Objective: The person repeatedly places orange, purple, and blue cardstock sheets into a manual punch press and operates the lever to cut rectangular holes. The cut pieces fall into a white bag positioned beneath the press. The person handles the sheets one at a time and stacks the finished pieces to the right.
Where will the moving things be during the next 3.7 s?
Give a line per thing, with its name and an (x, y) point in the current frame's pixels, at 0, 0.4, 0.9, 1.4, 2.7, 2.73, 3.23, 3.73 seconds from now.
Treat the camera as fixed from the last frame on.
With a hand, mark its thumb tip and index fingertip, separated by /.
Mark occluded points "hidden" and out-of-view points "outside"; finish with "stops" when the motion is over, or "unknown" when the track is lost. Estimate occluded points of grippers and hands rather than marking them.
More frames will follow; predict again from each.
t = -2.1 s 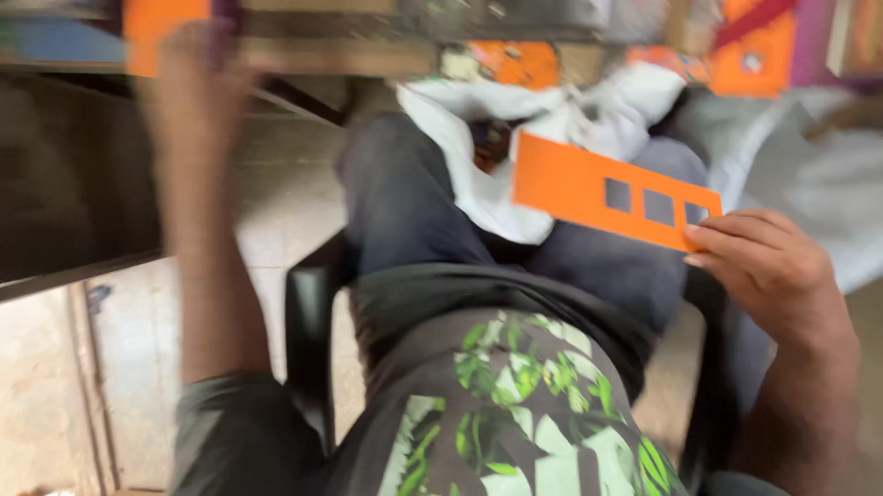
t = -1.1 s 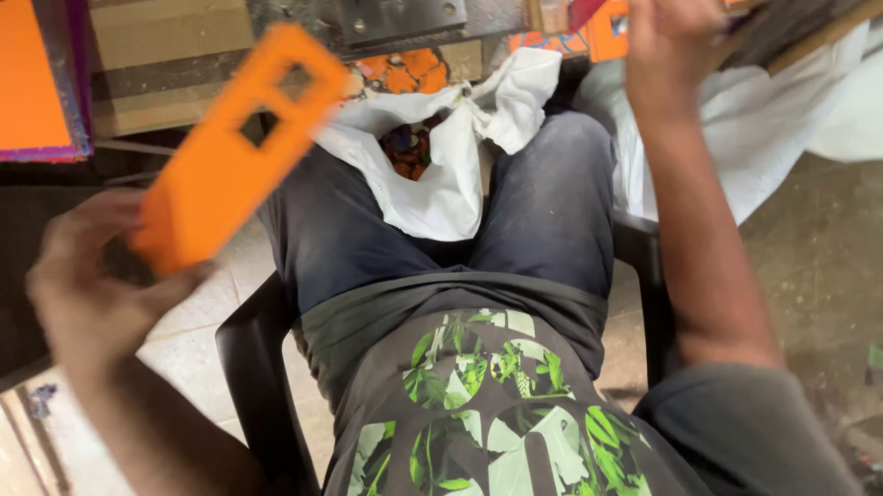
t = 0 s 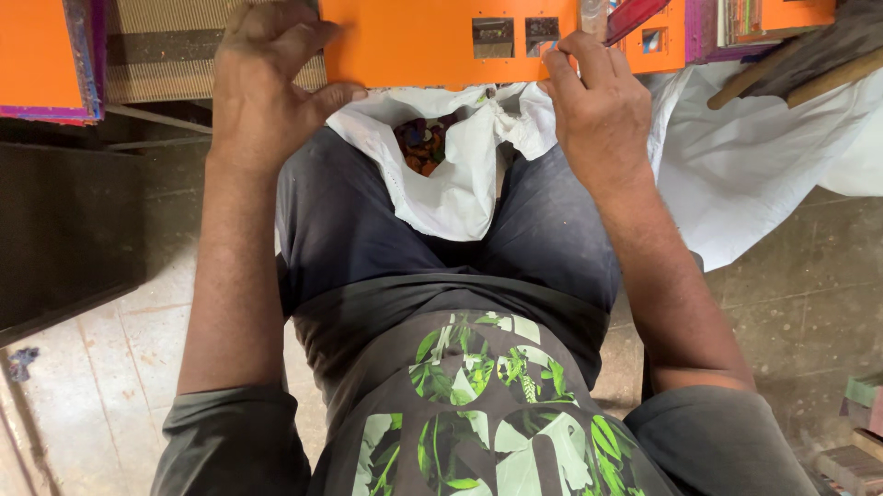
orange cardstock sheet: (448, 41) (447, 40) (447, 12) (456, 13) (445, 6) (444, 9) (445, 42) (451, 49)
left hand: (359, 97)/(330, 41) (350, 91)/(331, 53) (351, 34)/(334, 9) (347, 33)/(333, 7) (350, 44)/outside (351, 44)/outside (357, 66)/(326, 10) (346, 108)/(319, 59)
right hand: (547, 88)/(551, 59) (546, 89)/(549, 59) (573, 33)/(562, 28) (542, 81)/(538, 33) (512, 106)/(536, 43) (512, 105)/(536, 43) (557, 68)/(567, 21) (557, 109)/(545, 63)

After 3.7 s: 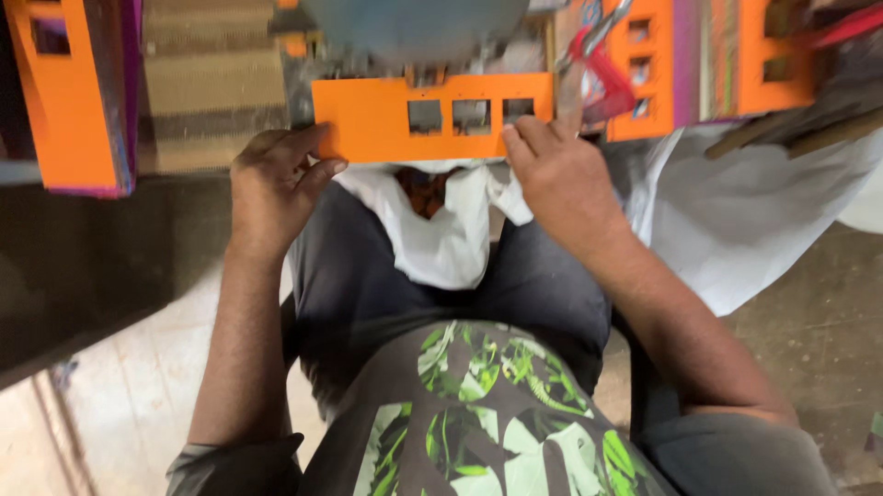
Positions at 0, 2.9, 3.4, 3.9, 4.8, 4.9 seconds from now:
orange cardstock sheet: (432, 117) (663, 173) (597, 74) (609, 117) stops
orange cardstock sheet: (62, 76) hidden hidden (113, 179) (405, 176) (416, 162)
left hand: (344, 166)/(321, 127) (318, 180)/(299, 166) unknown
right hand: (521, 164)/(508, 128) (603, 224)/(657, 187) (576, 94)/(608, 74) (647, 115)/(644, 101) (486, 210)/(484, 181) (492, 197)/(492, 172)

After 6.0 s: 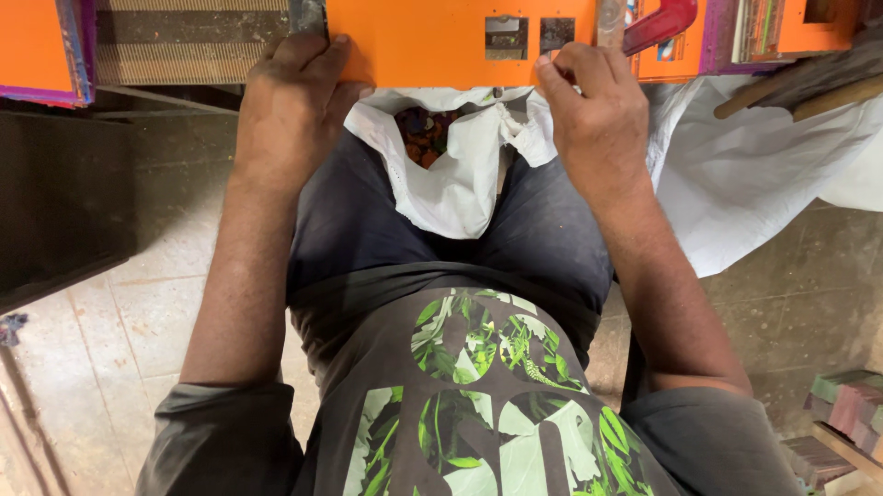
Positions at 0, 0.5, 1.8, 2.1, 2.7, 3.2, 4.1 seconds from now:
orange cardstock sheet: (461, 39) (452, 0) outside outside outside (487, 35) (680, 59)
orange cardstock sheet: (32, 41) (32, 41) (32, 41) (32, 41) (32, 41) (32, 41) outside
left hand: (361, 91)/(338, 44) (360, 20)/outside (342, 18)/outside (346, 19)/outside (367, 19)/outside (383, 52)/(360, 29) (85, 62)/(60, 77)
right hand: (554, 82)/(544, 63) (563, 28)/(555, 5) (555, 18)/outside (556, 20)/outside (546, 29)/outside (568, 61)/(569, 36) (656, 110)/(668, 112)

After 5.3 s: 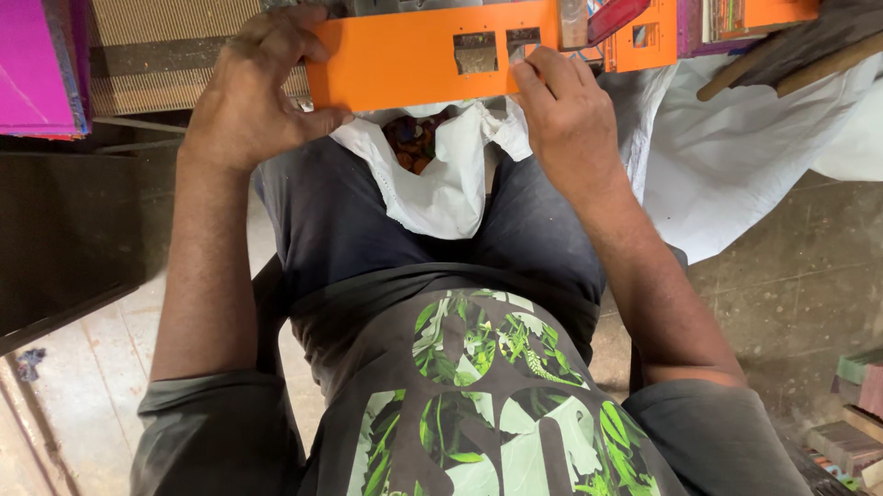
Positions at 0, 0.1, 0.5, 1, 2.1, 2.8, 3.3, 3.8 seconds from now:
orange cardstock sheet: (435, 58) (433, 56) (431, 55) (434, 49) (427, 20) stops
left hand: (342, 108)/(318, 53) (343, 112)/(318, 53) (339, 109)/(320, 74) (340, 99)/(322, 66) (338, 42)/(319, 16) stops
right hand: (521, 96)/(518, 64) (518, 96)/(516, 64) (515, 100)/(516, 62) (523, 79)/(519, 57) (535, 34)/(525, 0) (525, 33)/outside (531, 33)/(525, 9) (534, 27)/(524, 6)

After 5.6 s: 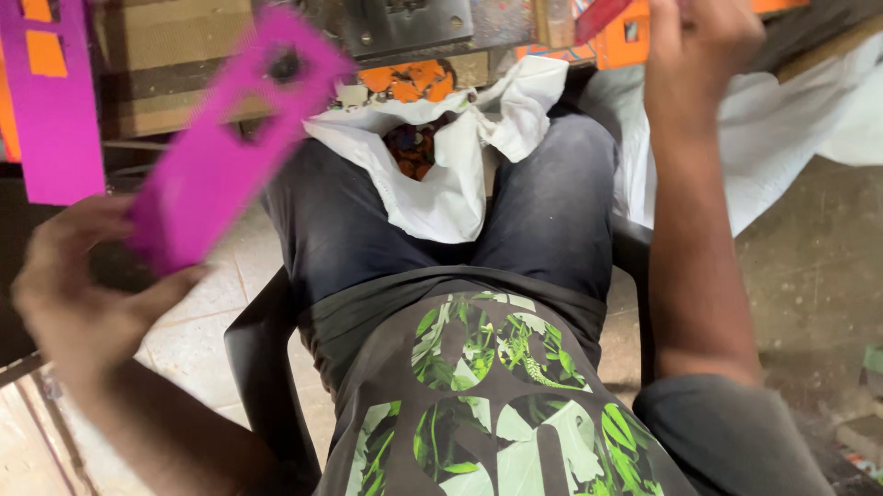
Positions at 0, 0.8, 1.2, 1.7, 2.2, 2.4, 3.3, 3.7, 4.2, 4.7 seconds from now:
purple cardstock sheet: (237, 141) (405, 65) (407, 59) (395, 26) (392, 27) (393, 29) (393, 32) (392, 31) (394, 33) (410, 48)
left hand: (202, 259)/(130, 228) (338, 129)/(296, 86) (328, 120)/(301, 86) (313, 64)/(296, 43) (312, 55)/(296, 30) (311, 57)/(295, 30) (314, 55)/(297, 26) (313, 55)/(295, 22) (314, 56)/(294, 29) (328, 94)/(314, 79)
right hand: (650, 10)/(670, 4) (501, 90)/(502, 62) (496, 91)/(495, 55) (509, 36)/(495, 11) (500, 31)/(495, 12) (500, 28)/(498, 14) (496, 26)/(500, 14) (493, 34)/(504, 25) (492, 29)/(503, 20) (506, 69)/(510, 47)

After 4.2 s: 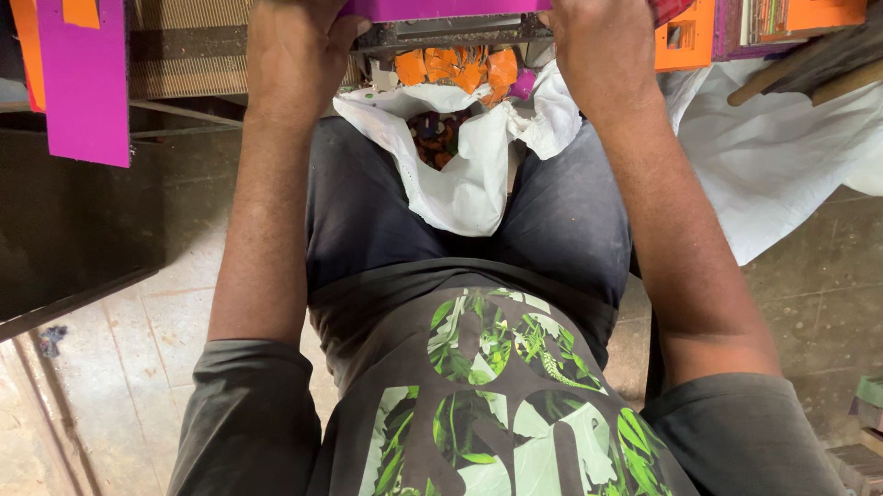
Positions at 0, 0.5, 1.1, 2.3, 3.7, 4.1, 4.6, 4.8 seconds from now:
purple cardstock sheet: (447, 8) (464, 25) (783, 91) (701, 30) stops
purple cardstock sheet: (84, 61) (84, 61) (95, 58) (482, 45) outside outside stops
left hand: (362, 23)/outside (373, 65)/(361, 48) (132, 135)/(102, 154) (390, 111)/(374, 32) (381, 26)/outside (380, 21)/outside (379, 17)/outside (380, 16)/outside
right hand: (547, 16)/(560, 7) (558, 58)/(567, 35) (742, 180)/(755, 165) (552, 89)/(551, 52) (569, 14)/outside stops

